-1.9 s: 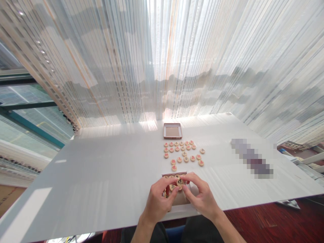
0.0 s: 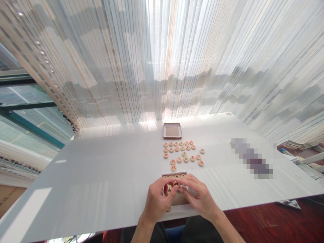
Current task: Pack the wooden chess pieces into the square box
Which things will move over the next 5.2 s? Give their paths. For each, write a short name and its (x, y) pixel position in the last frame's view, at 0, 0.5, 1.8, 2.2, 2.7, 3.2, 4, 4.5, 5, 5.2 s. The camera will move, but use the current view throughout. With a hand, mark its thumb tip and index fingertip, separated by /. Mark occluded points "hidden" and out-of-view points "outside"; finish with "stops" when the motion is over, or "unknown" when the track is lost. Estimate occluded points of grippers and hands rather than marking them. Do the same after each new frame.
round wooden chess piece with black character: (178, 184) (177, 185) (185, 181) (183, 193) (178, 197) (176, 196) stops
left hand: (176, 187)/(176, 181) (173, 184)/(176, 180) (162, 185)/(164, 178) stops
right hand: (182, 189)/(175, 180) (181, 189)/(175, 180) (187, 182)/(185, 180) (186, 196)/(183, 197) (178, 198)/(175, 200) (177, 196)/(174, 199) (177, 196)/(176, 201) (176, 198)/(177, 201) (182, 191)/(178, 194) (182, 189)/(178, 192)

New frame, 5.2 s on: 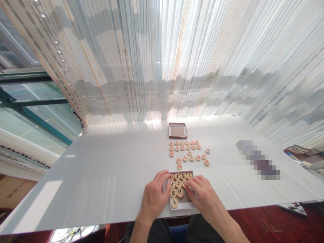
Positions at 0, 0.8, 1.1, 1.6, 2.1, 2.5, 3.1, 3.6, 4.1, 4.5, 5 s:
shallow square box lid: (178, 130) (178, 130) (178, 130) (178, 130) (178, 130) (178, 130) (178, 130) (179, 130) (169, 130) (165, 131) (165, 131)
left hand: (168, 182)/(172, 176) (168, 182)/(172, 177) (168, 182)/(172, 177) (169, 182)/(172, 177) (169, 182)/(172, 177) (169, 181)/(172, 177) (176, 168)/(178, 166) (180, 137)/(181, 137) (169, 137)/(170, 137) (173, 138)/(175, 137) (184, 140)/(184, 140)
right hand: (189, 187)/(185, 189) (196, 180)/(194, 173) (192, 179)/(189, 170) (192, 178)/(188, 171) (198, 178)/(195, 172) (202, 177)/(198, 175) stops

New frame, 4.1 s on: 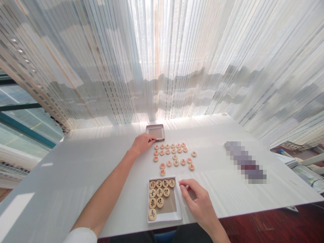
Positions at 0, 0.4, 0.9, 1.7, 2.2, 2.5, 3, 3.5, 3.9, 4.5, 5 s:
round wooden chess piece with black character: (168, 146) (168, 146) (168, 145) (168, 136) (166, 159) (163, 185) (171, 190) (179, 185) (180, 181) stops
left hand: (154, 140)/(156, 140) (157, 142)/(160, 141) (170, 143)/(170, 143) (168, 139)/(170, 138) (168, 164)/(171, 160) (162, 189)/(166, 180) (169, 196)/(176, 185) (146, 187)/(150, 180) stops
right hand: (183, 186)/(179, 184) (182, 186)/(178, 184) (183, 186)/(179, 184) (183, 186)/(179, 185) (182, 186)/(178, 185) (180, 186)/(178, 186) (175, 192)/(174, 188) (179, 186)/(176, 182) (179, 185)/(180, 177) (179, 186)/(181, 181) (182, 183)/(179, 179)

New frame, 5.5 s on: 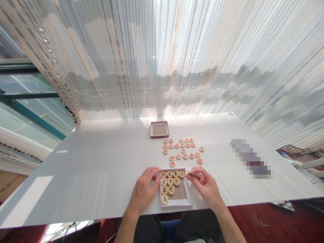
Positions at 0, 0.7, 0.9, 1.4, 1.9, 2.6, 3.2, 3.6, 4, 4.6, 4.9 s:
round wooden chess piece with black character: (190, 174) (184, 179) stops
right hand: (190, 176)/(191, 174) (184, 180)/(184, 181) (183, 181)/(183, 184) (182, 184)/(182, 187) (181, 185)/(181, 188) (184, 181)/(181, 182) (186, 186)/(183, 183) (184, 184)/(183, 182) (184, 184)/(183, 182) (194, 178)/(191, 178) (197, 177)/(195, 177)

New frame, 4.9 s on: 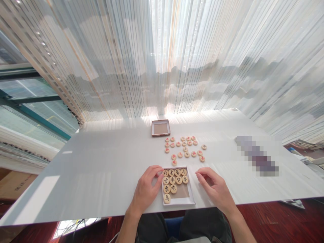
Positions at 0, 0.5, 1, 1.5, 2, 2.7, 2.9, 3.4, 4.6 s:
round wooden chess piece with black character: (204, 146) (204, 146) (204, 146) (204, 146) (204, 146) (205, 145) (206, 143) (199, 148) (191, 174)
left hand: (161, 175)/(165, 170) (169, 165)/(174, 161) (180, 145)/(184, 144) (187, 145)/(189, 144) (190, 147)/(192, 146) (206, 147)/(207, 145) (207, 145)/(209, 144) (204, 153)/(205, 147) (172, 170)/(173, 170)
right hand: (199, 175)/(197, 176) (200, 174)/(198, 176) (201, 174)/(199, 177) (201, 173)/(199, 176) (202, 173)/(199, 176) (218, 169)/(217, 166) (218, 168)/(217, 165) (215, 167)/(213, 166) (192, 175)/(188, 169)

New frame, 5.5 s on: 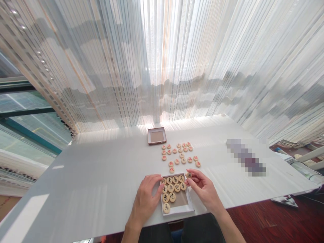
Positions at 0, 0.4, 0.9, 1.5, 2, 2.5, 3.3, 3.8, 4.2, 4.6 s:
round wooden chess piece with black character: (189, 175) (189, 174) (187, 179) (180, 196) stops
left hand: (162, 184)/(164, 179) (162, 184)/(164, 180) (162, 185)/(164, 180) (161, 185)/(164, 180) (161, 185)/(164, 180) (161, 185)/(164, 180) (161, 185)/(164, 180) (161, 185)/(164, 180) (163, 181)/(166, 175) (177, 148)/(180, 146)
right hand: (188, 179)/(186, 171) (189, 177)/(186, 169) (186, 182)/(185, 177) (181, 196)/(179, 197) (181, 194)/(180, 197) (183, 199)/(180, 199) (189, 192)/(184, 191) (196, 183)/(192, 180) (197, 182)/(193, 181) (199, 183)/(195, 182)

